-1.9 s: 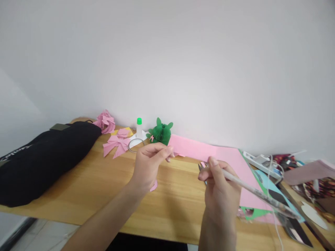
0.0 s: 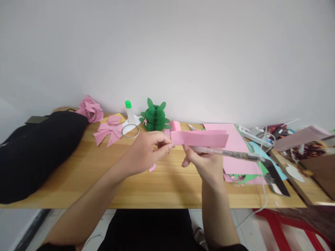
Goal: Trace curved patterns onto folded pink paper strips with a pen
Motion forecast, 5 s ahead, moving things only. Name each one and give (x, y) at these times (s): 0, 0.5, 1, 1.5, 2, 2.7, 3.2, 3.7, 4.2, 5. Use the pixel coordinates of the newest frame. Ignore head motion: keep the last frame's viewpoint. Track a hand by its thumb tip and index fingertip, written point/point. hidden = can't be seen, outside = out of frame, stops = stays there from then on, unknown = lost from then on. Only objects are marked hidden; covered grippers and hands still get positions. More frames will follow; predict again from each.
folded pink paper strip: (199, 139) (181, 137) (176, 136) (165, 135) (168, 136) (186, 143) (170, 168) (166, 160) (171, 178) (170, 166)
clear plastic pen: (225, 153) (251, 149) (234, 149) (223, 151) (226, 155) (239, 151) (204, 153) (198, 156) (167, 159) (196, 152)
wavy pink paper template: (152, 167) (152, 167) (152, 167) (152, 167) (152, 167) (152, 167) (152, 167) (152, 167) (152, 167) (174, 152)
left hand: (172, 146)/(172, 153) (159, 144)/(157, 151) (155, 143)/(152, 148) (180, 145)/(176, 144) (180, 150)/(177, 153) (152, 133)/(153, 136) (167, 183)/(168, 174) (160, 168)/(163, 169) (167, 182)/(167, 180) (168, 177)/(165, 175)
right hand: (183, 145)/(186, 161) (202, 142)/(205, 146) (198, 136)/(194, 144) (182, 140)/(182, 148) (182, 148)/(187, 160) (197, 154)/(204, 165) (180, 164)/(186, 167) (183, 151)/(185, 150) (156, 158)/(158, 151) (172, 148)/(181, 144)

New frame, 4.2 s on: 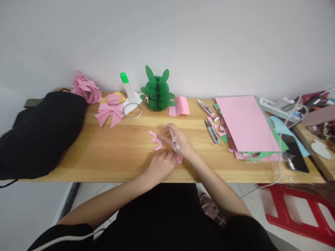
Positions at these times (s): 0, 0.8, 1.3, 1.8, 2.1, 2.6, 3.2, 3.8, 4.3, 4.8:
folded pink paper strip: (178, 156) (176, 145) stops
clear plastic pen: (173, 139) (207, 130) (189, 144) (184, 145) (184, 144) (184, 143) (183, 144) (183, 144) (183, 143) (190, 170)
wavy pink paper template: (155, 140) (180, 132) (174, 143) stops
left hand: (174, 160)/(174, 158) (175, 155)/(172, 154) (169, 144)/(170, 143) (169, 144)/(171, 141) (168, 143)/(171, 138) (168, 143)/(171, 139) (173, 151)/(171, 139) (172, 146)/(171, 139) (173, 152)/(172, 139) (172, 151)/(172, 139)
right hand: (161, 138)/(163, 130) (178, 126)/(188, 121) (175, 139)/(178, 137) (176, 139)/(179, 137) (175, 139)/(179, 137) (175, 139)/(179, 136) (175, 138)/(179, 135) (176, 138)/(180, 135) (176, 138)/(180, 134) (183, 164)/(179, 164)

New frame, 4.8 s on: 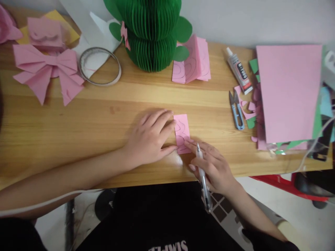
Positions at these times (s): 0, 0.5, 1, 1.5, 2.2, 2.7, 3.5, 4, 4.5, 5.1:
clear plastic pen: (203, 178) (198, 180) (198, 182) (202, 182) (209, 178) (217, 131) (211, 131) (209, 122) (209, 121) (214, 122)
left hand: (175, 143)/(175, 124) (175, 142)/(174, 122) (176, 156)/(180, 137) (175, 154)/(178, 136) (175, 152)/(179, 137) (174, 151)/(180, 138) (175, 150)/(180, 137) stops
right hand: (192, 163)/(187, 167) (184, 167)/(183, 168) (184, 167)/(183, 166) (185, 164)/(185, 163) (189, 165)/(183, 155) (187, 121)/(187, 123) (180, 121)/(178, 119) (178, 119)/(177, 118) (178, 118)/(178, 118) (181, 117)/(181, 118)

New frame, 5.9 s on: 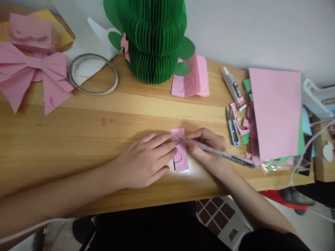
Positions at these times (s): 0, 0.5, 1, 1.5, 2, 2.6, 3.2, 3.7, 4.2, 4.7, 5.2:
clear plastic pen: (218, 152) (220, 159) (221, 165) (220, 163) (214, 158) (209, 155) (216, 159) (217, 165) (214, 161) (214, 159) (219, 157)
right hand: (187, 142)/(187, 143) (189, 147)/(189, 148) (189, 151)/(188, 152) (189, 149)/(189, 149) (183, 146)/(181, 144) (177, 144)/(175, 139) (183, 147)/(180, 145) (183, 151)/(181, 151) (180, 153)/(178, 150) (180, 152)/(179, 150) (185, 147)/(185, 148)

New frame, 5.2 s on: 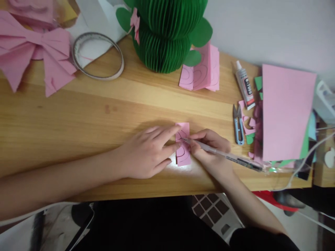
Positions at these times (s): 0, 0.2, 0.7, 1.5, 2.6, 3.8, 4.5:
clear plastic pen: (224, 154) (222, 156) (236, 161) (208, 190) (212, 174) (215, 171) (226, 180)
left hand: (170, 156)/(178, 148) (170, 156)/(178, 147) (171, 156)/(179, 148) (172, 175)/(173, 160) (165, 181)/(178, 161) stops
right hand: (189, 142)/(189, 143) (189, 143)/(189, 142) (201, 142)/(200, 142) (190, 161)/(185, 157) (180, 157)/(182, 152) (182, 153)/(182, 151) (191, 157)/(192, 162)

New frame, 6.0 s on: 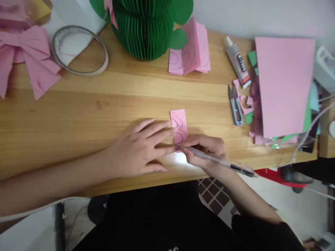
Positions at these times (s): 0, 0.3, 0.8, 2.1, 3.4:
clear plastic pen: (217, 160) (226, 160) (214, 154) (226, 148) (223, 129)
left hand: (168, 168)/(177, 148) (169, 167)/(178, 148) (168, 167)/(178, 148) (175, 169)/(176, 150) (174, 173)/(172, 154)
right hand: (181, 151)/(180, 150) (187, 147)/(187, 148) (180, 141)/(181, 138) (195, 129)/(192, 130) (187, 121)/(190, 133)

